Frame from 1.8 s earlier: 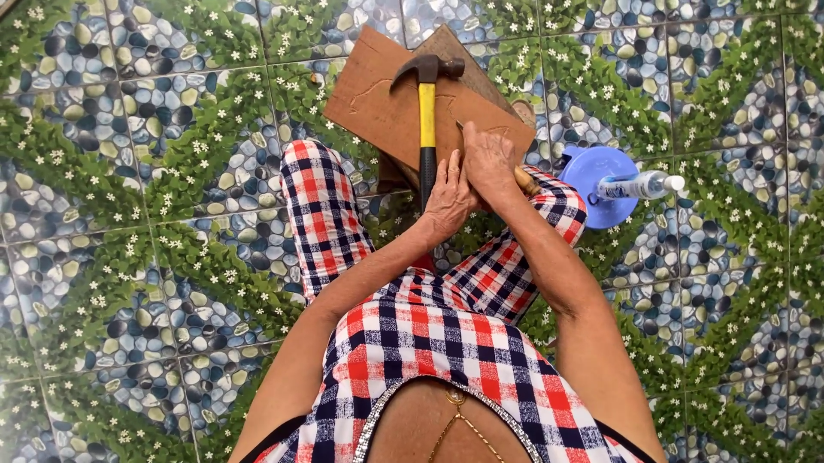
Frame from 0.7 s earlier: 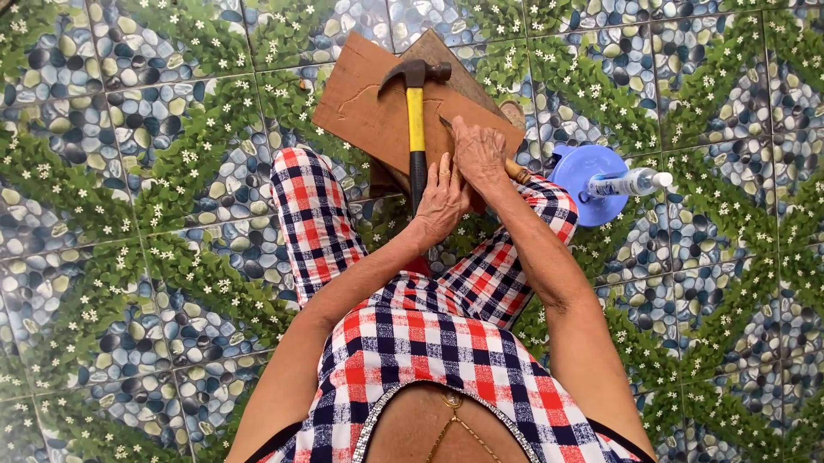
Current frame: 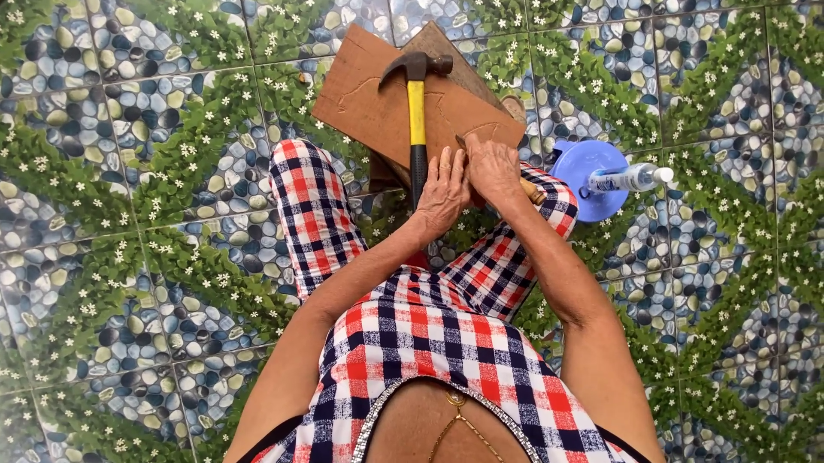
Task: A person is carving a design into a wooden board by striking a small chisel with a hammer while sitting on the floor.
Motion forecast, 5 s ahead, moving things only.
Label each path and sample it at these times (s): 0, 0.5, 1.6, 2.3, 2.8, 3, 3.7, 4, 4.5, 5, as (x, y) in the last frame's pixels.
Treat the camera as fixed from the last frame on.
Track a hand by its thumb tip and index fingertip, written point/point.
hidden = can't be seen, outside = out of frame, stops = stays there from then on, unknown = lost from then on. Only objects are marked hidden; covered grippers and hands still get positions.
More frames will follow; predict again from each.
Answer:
small chisel with wooden handle: (502, 171) (498, 173) (495, 157) (499, 176) (492, 156) (493, 154) (493, 158) (500, 172) (507, 150) (486, 143)
right hand: (471, 156)/(474, 153) (468, 152)/(473, 158) (467, 140)/(467, 140) (468, 158)/(476, 160) (462, 136)/(469, 140) (461, 136)/(468, 138) (464, 145)/(466, 142) (471, 153)/(473, 153) (475, 128)/(480, 139) (459, 122)/(467, 128)

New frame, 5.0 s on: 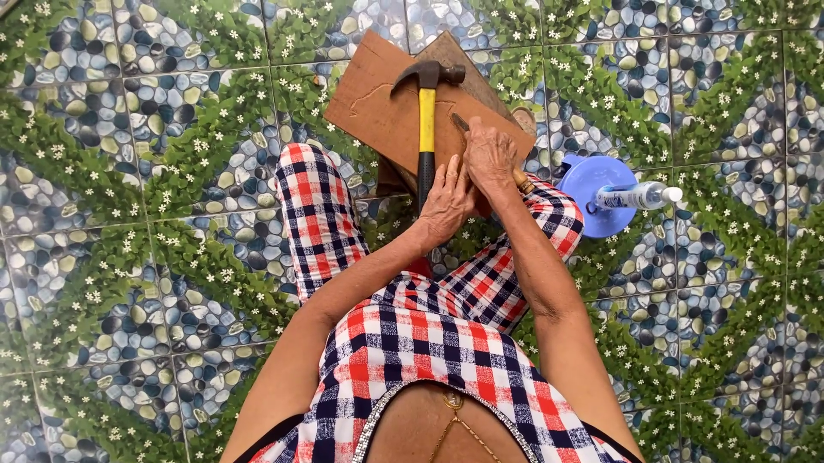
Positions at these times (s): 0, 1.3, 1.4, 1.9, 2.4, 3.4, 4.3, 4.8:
small chisel with wooden handle: (494, 154) (504, 189) (506, 193) (510, 172) (500, 148) (508, 182) (497, 155) (509, 170)
right hand: (469, 132)/(476, 138) (479, 174)/(482, 171) (480, 178)/(483, 175) (479, 152)/(488, 155) (463, 126)/(478, 130) (478, 163)/(480, 162) (466, 133)/(471, 140) (477, 159)/(481, 157)

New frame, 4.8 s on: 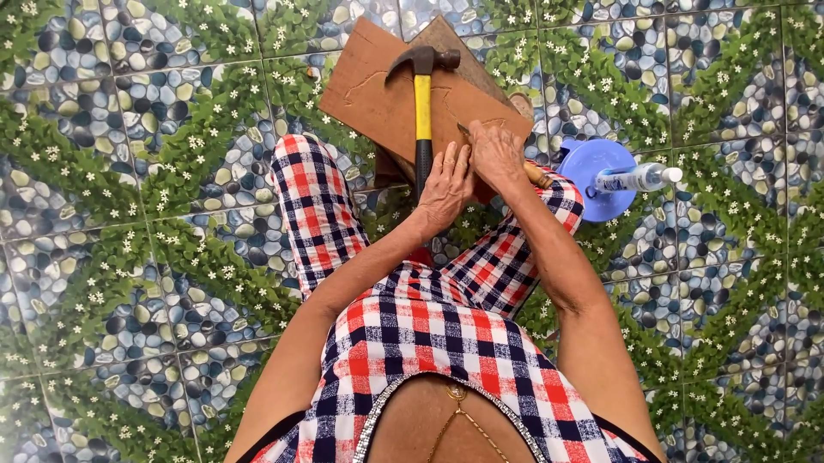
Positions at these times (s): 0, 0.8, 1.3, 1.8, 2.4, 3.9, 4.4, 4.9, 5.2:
small chisel with wooden handle: (506, 156) (535, 155) (566, 181) (560, 192) (544, 174) (559, 104) (554, 145) (541, 149) (536, 151)
left hand: (468, 180)/(477, 160) (491, 182)/(473, 123) (531, 216)/(541, 159) (522, 232)/(538, 170) (474, 197)/(483, 167) (476, 184)/(482, 172) (483, 194)/(489, 183) (483, 198)/(487, 191) (483, 197)/(487, 191)
right hand: (474, 146)/(478, 144) (521, 129)/(514, 137) (567, 150)/(553, 159) (563, 161)/(552, 164) (524, 137)/(530, 145) (510, 110)/(515, 113) (531, 143)/(530, 137) (520, 133)/(512, 116) (516, 132)/(507, 116)

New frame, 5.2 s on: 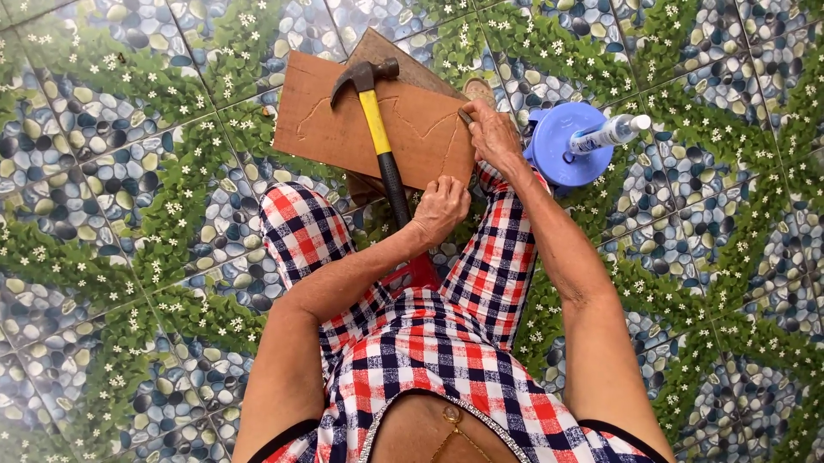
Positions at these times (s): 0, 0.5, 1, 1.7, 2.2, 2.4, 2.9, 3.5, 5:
claw hammer with yellow and black handle: (376, 129) (376, 129) (376, 129) (376, 129) (376, 128) (377, 130) (538, 150) (573, 168) (532, 170)
small chisel with wooden handle: (494, 139) (485, 142) (483, 141) (463, 164) (299, 211) (259, 216) (379, 143) (420, 136) (428, 148)
left hand: (458, 196)/(459, 189) (458, 192)/(458, 185) (457, 192)/(458, 185) (475, 240)/(499, 221) (326, 206)/(311, 187) (273, 211)/(269, 191) (404, 145)/(398, 125) (434, 134)/(430, 120) (438, 150)/(444, 138)
right hand: (470, 126)/(458, 112) (472, 131)/(464, 121) (471, 132)/(463, 116) (460, 156)/(458, 164) (364, 177)/(384, 135) (375, 168)/(393, 132) (515, 177)/(516, 149) (552, 181)/(547, 174) (516, 194)/(516, 187)

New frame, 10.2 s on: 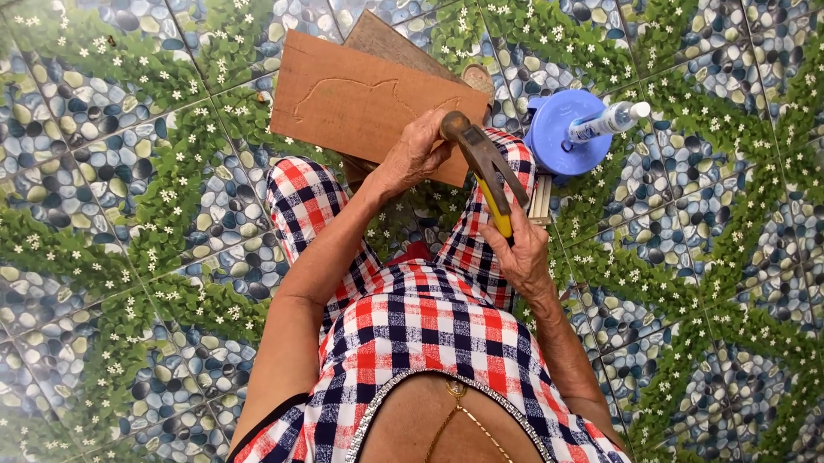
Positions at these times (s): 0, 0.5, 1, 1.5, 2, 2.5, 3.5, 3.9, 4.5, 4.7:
claw hammer with yellow and black handle: (492, 195) (491, 198) (495, 200) (512, 197) (499, 203) (534, 199) (533, 201) (525, 202) (522, 202) (518, 199)
small chisel with wooden handle: (443, 136) (445, 138) (446, 137) (447, 136) (448, 135) (391, 108) (411, 117) (422, 122) stops
left hand: (455, 137)/(456, 130) (456, 141)/(459, 135) (461, 142)/(463, 131) (460, 142)/(462, 126) (463, 142)/(467, 122) (394, 105)/(384, 92) (418, 116)/(412, 101) (432, 122)/(430, 107) (434, 126)/(434, 112) (434, 123)/(436, 113)
right hand: (481, 224)/(486, 204) (481, 224)/(486, 208) (482, 228)/(488, 211) (495, 224)/(498, 215) (486, 228)/(490, 217) (509, 227)/(512, 218) (510, 227)/(510, 222) (508, 229)/(508, 223) stops

